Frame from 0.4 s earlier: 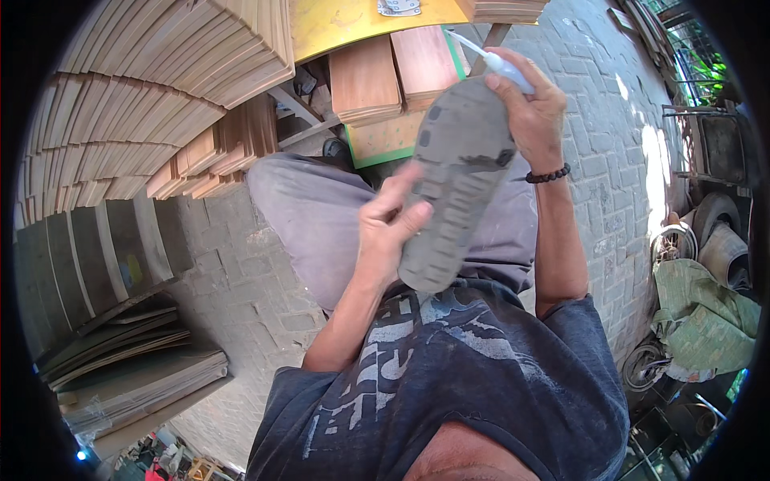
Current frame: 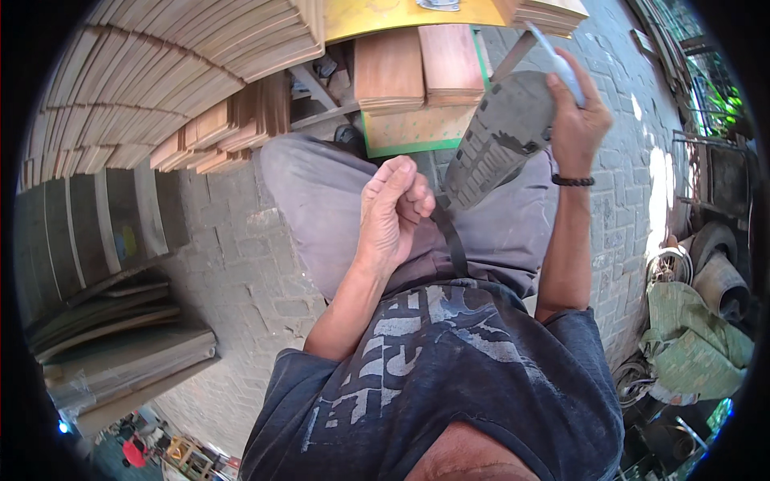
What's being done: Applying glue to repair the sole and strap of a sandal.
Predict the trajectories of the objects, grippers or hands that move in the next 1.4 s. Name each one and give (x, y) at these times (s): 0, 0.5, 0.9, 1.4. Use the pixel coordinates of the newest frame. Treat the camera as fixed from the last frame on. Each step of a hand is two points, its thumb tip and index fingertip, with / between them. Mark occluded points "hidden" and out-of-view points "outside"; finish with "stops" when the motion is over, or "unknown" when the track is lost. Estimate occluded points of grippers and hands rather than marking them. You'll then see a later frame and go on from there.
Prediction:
black sandal with worn gray sole: (500, 135) (494, 139) (481, 125) (448, 98)
small white glue bottle: (567, 77) (562, 85) (598, 89) (583, 132)
left hand: (403, 165)/(412, 168) (472, 212)/(436, 142) (458, 191)/(405, 133) (433, 134)/(432, 135)
right hand: (553, 74)/(561, 53) (549, 81)/(552, 68) (587, 84)/(585, 69) (593, 137)/(578, 117)

